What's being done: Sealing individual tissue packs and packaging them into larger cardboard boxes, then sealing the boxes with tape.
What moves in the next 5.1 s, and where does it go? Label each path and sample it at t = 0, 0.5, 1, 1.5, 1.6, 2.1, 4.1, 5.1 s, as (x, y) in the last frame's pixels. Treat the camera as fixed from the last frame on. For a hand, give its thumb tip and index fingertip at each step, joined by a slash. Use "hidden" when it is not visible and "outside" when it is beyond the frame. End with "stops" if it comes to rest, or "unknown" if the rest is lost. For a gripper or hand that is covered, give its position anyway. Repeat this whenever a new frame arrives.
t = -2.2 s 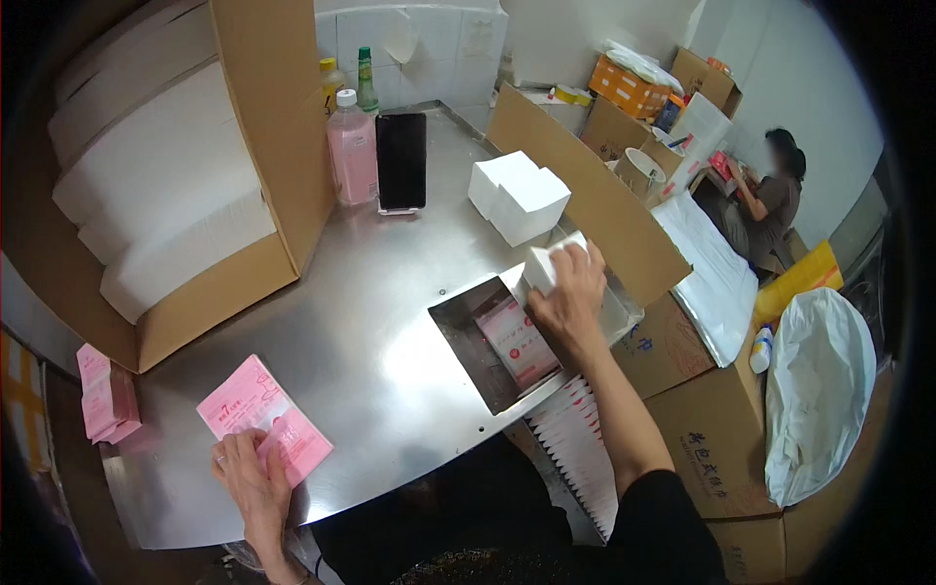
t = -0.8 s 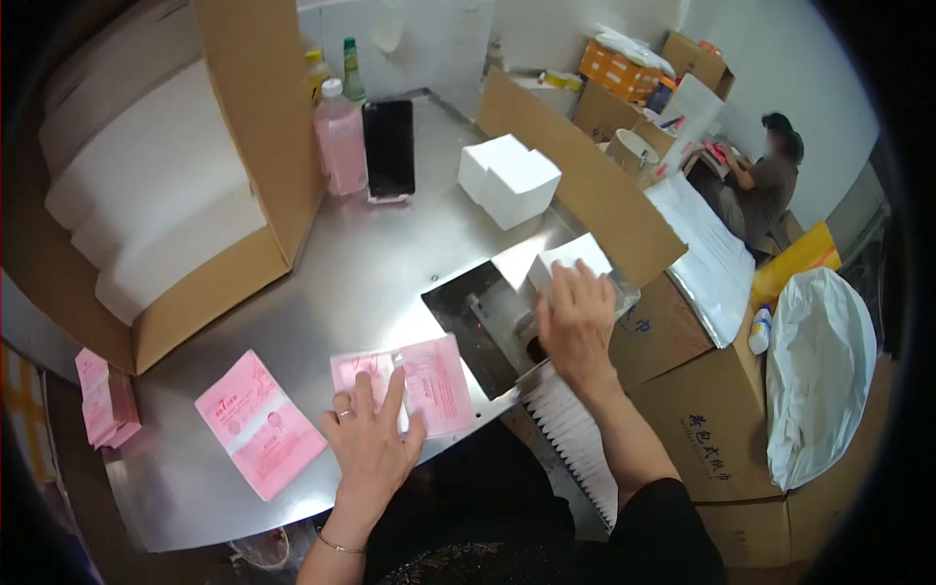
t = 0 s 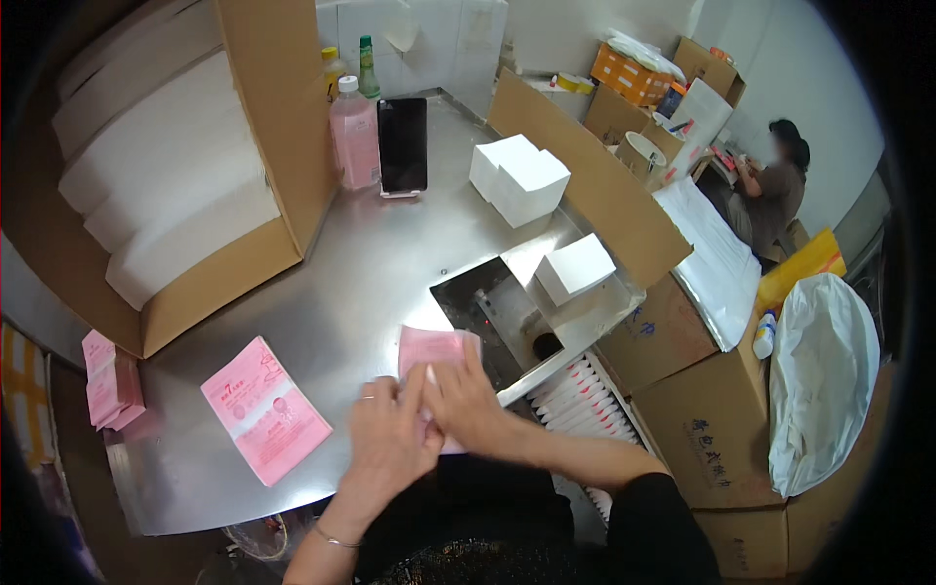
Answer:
pink tissue wrapper: (436, 373) (501, 322) (526, 338) hidden hidden hidden hidden hidden
pink tissue wrapper: (266, 409) (262, 404) (407, 389) (430, 394) (431, 394) (425, 369) hidden hidden
pink tissue wrapper: hidden hidden hidden hidden hidden hidden (266, 412) (416, 379)
folded white tissues: hidden hidden (556, 274) (557, 268) (556, 268) (437, 405) hidden hidden
left hand: (429, 423)/(417, 365) (277, 443)/(270, 433) (408, 424)/(412, 410) (438, 424)/(436, 410) (438, 424)/(436, 411) (442, 424)/(419, 368) (424, 429)/(392, 384) (430, 405)/(405, 385)
right hand: (422, 405)/(412, 381) (531, 300)/(540, 288) (568, 274)/(569, 273) (570, 269)/(570, 262) (573, 271)/(572, 262) (434, 404)/(423, 378) (419, 416)/(397, 393) (567, 275)/(566, 268)

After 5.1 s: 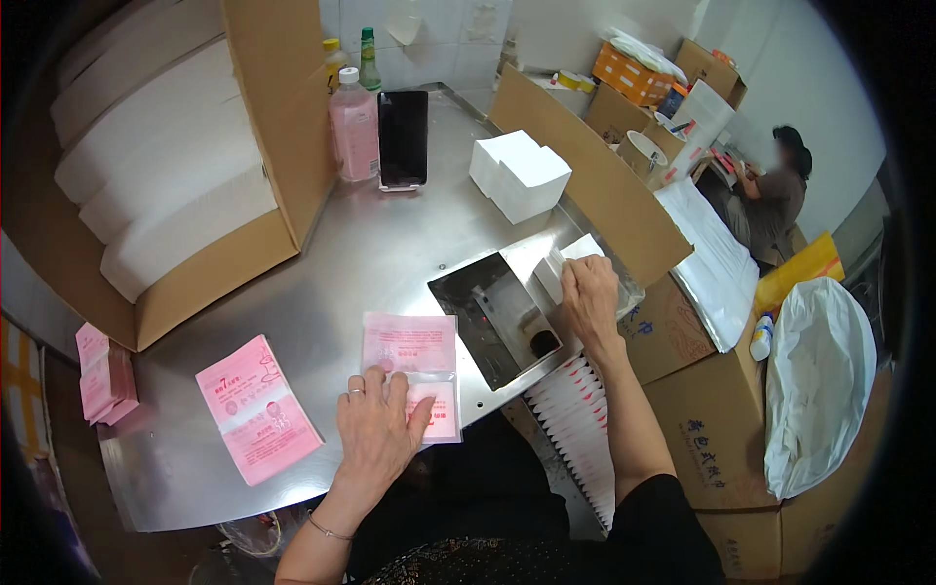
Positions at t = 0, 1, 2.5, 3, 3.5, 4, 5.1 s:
pink tissue wrapper: (411, 376) (500, 318) hidden hidden hidden hidden hidden
pink tissue wrapper: hidden hidden (426, 377) (419, 335) (502, 299) hidden hidden
pink tissue wrapper: hidden hidden (259, 412) (259, 412) (258, 406) (435, 372) hidden
pink tissue wrapper: hidden hidden hidden hidden hidden (262, 413) (437, 387)
folded white tissues: hidden hidden hidden hidden (552, 272) (415, 402) hidden
left hand: (425, 403)/(400, 382) (277, 448)/(267, 428) (441, 413)/(415, 380) (416, 421)/(408, 364) (262, 454)/(249, 431) (421, 435)/(413, 385) (428, 426)/(419, 393)
right hand: (566, 273)/(564, 265) (524, 300)/(532, 288) (570, 286)/(568, 270) (426, 353)/(422, 343) (552, 287)/(559, 282) (455, 420)/(441, 395) (529, 323)/(525, 296)

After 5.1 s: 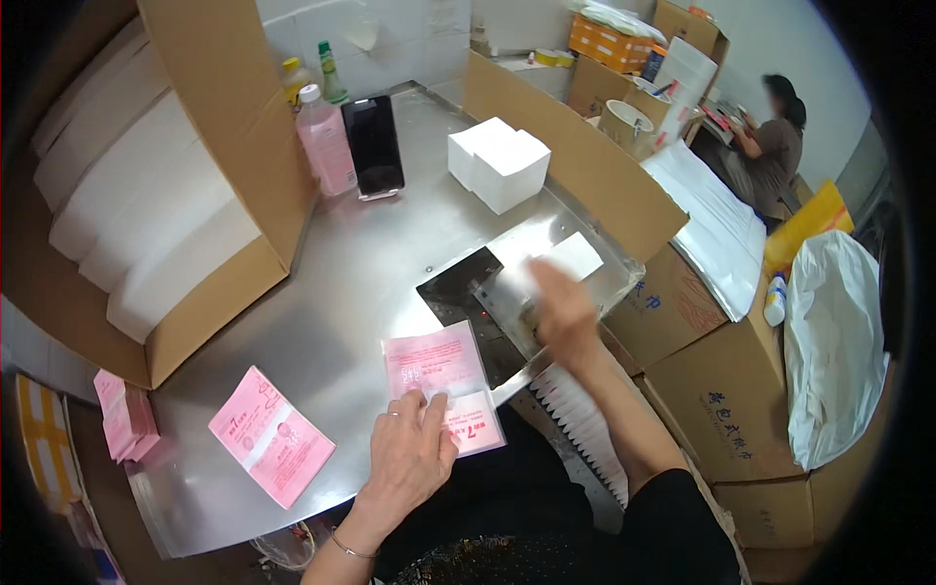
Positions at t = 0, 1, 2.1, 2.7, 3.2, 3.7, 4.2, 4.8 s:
pink tissue wrapper: (443, 389) (522, 311) hidden hidden hidden hidden hidden hidden
pink tissue wrapper: hidden hidden (395, 380) (413, 386) (416, 385) (408, 366) hidden hidden
folded white tissues: hidden hidden (547, 276) (513, 165) (512, 164) hidden hidden hidden
large stack of white tissues: (499, 164) (499, 164) (499, 164) (499, 164) (499, 164) (499, 164) (499, 164) (557, 241)
left hand: (437, 428)/(425, 397) (282, 465)/(274, 443) (422, 406)/(385, 373) (429, 417)/(402, 390) (431, 418)/(406, 387) (430, 435)/(409, 370) (311, 481)/(311, 454) (274, 462)/(270, 452)
right hand: (530, 314)/(521, 288) (562, 273)/(567, 268) (537, 293)/(547, 280) (504, 166)/(509, 164) (519, 172)/(514, 156) (418, 391)/(403, 374) (487, 206)/(488, 199) (516, 189)/(536, 207)

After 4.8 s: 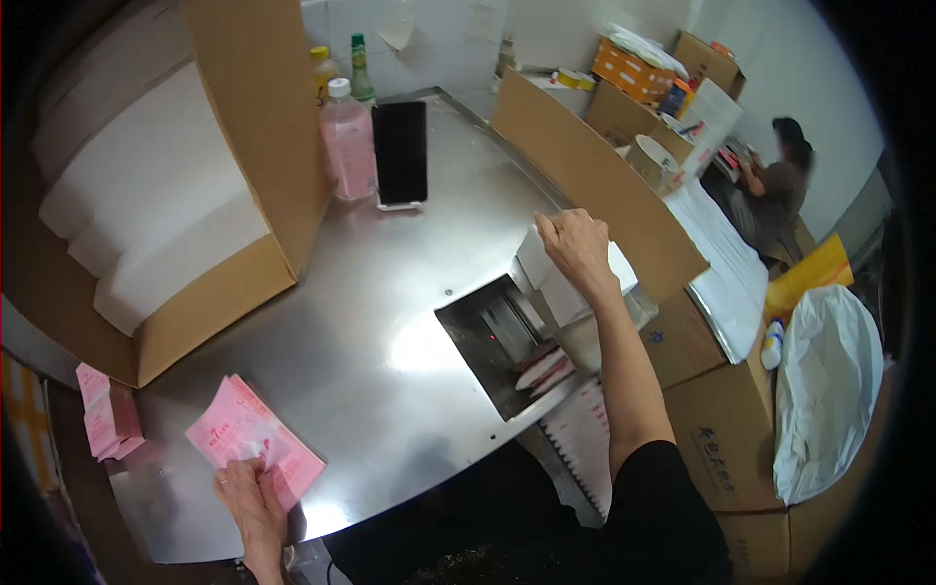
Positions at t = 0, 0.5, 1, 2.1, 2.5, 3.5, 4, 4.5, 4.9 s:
pink tissue wrapper: (254, 442) (350, 419) (432, 418) hidden hidden hidden hidden hidden hidden
pink tissue wrapper: hidden (256, 456) (256, 456) (435, 430) (415, 401) (366, 383) (445, 392) (525, 372) (525, 372)
folded white tissues: hidden (575, 291) (454, 402) hidden hidden hidden hidden hidden hidden
row of sealed tissue packs: (582, 442) (582, 442) (582, 442) (582, 442) (582, 442) (649, 545) (627, 520) (619, 503) (619, 503)
left hand: (266, 478)/(263, 468) (356, 473)/(358, 459) (442, 461)/(435, 428) (424, 457)/(416, 415) (407, 442)/(374, 386) (348, 423)/(346, 371) (433, 426)/(433, 388) (480, 405)/(488, 383) (485, 423)/(501, 399)
right hand: (538, 215)/(554, 234) (582, 289)/(591, 280) (491, 428)/(482, 406) (482, 435)/(467, 415) (450, 424)/(432, 396) (615, 477)/(646, 445) (617, 494)/(640, 467) (602, 562)/(614, 546) outside/(548, 577)

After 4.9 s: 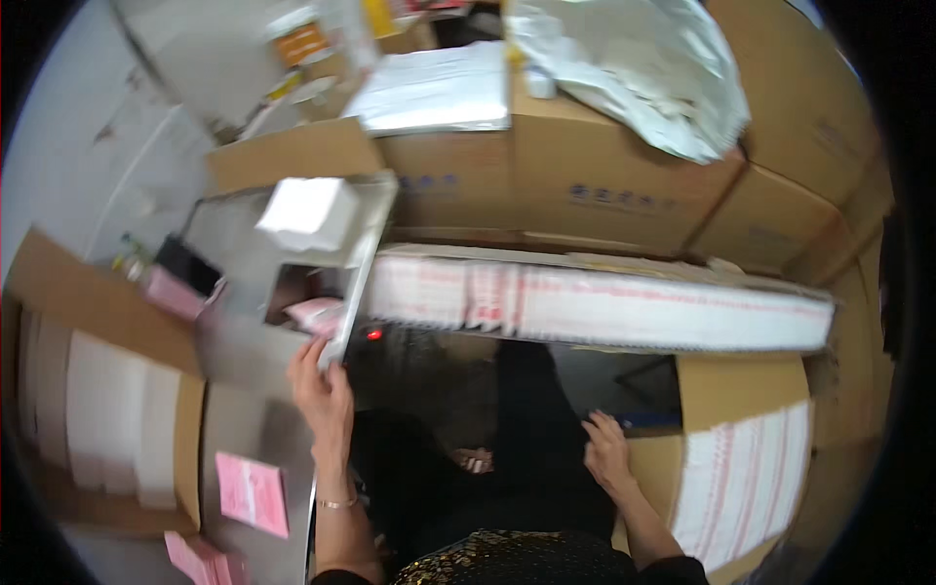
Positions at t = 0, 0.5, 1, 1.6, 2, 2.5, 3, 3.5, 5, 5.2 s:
pink tissue wrapper: (317, 314) (331, 322) (337, 282) hidden hidden hidden hidden hidden hidden hidden
cardboard box of tissue packs: (724, 468) (724, 468) (721, 471) (739, 481) (770, 494) (748, 477) (731, 466) (727, 485) (714, 522) (742, 503)
left hand: (330, 364)/(321, 342) (330, 337)/(324, 332) (353, 351)/(337, 316) (472, 437)/(482, 412) (534, 490)/(558, 474) (641, 530)/(676, 514) (641, 534)/(678, 516) (643, 531)/(676, 517) (670, 516)/(702, 491) (686, 517)/(705, 486)
right hand: (589, 442)/(581, 423) (557, 425)/(546, 409) (582, 431)/(577, 426) (572, 471)/(576, 465) (645, 461)/(654, 455) (781, 474)/(785, 478) (792, 531)/(781, 517) (781, 517)/(768, 524) outside (671, 553)/(698, 544)

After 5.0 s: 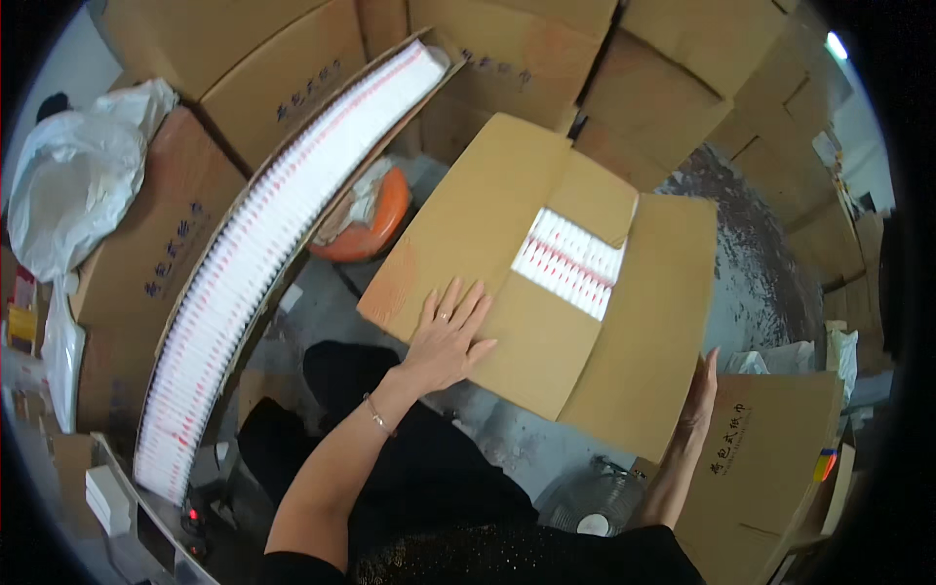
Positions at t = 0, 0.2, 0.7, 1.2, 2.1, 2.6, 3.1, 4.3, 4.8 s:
cardboard box of tissue packs: (553, 285) (538, 250) (543, 261) (503, 252) (500, 266) (493, 269) (441, 274) (522, 257) (513, 265)
orange and blue tape dispenser: (826, 464) (826, 464) (826, 464) (826, 464) (826, 464) (826, 464) (823, 443) (409, 170) (423, 175)
left hand: (493, 345)/(488, 295) (507, 327)/(491, 284) (522, 376)/(510, 317) (489, 364)/(451, 308) (480, 374)/(450, 312) (404, 335)/(396, 283) (400, 361)/(387, 324) (512, 329)/(500, 293) (526, 324)/(503, 297)
right hand: (697, 347)/(663, 340) (555, 352)/(571, 312) (534, 378)/(550, 337) (506, 371)/(519, 336) (578, 297)/(579, 304) (775, 411)/(784, 401) (801, 438)/(799, 447) (429, 207)/(435, 190) (462, 203)/(458, 192)

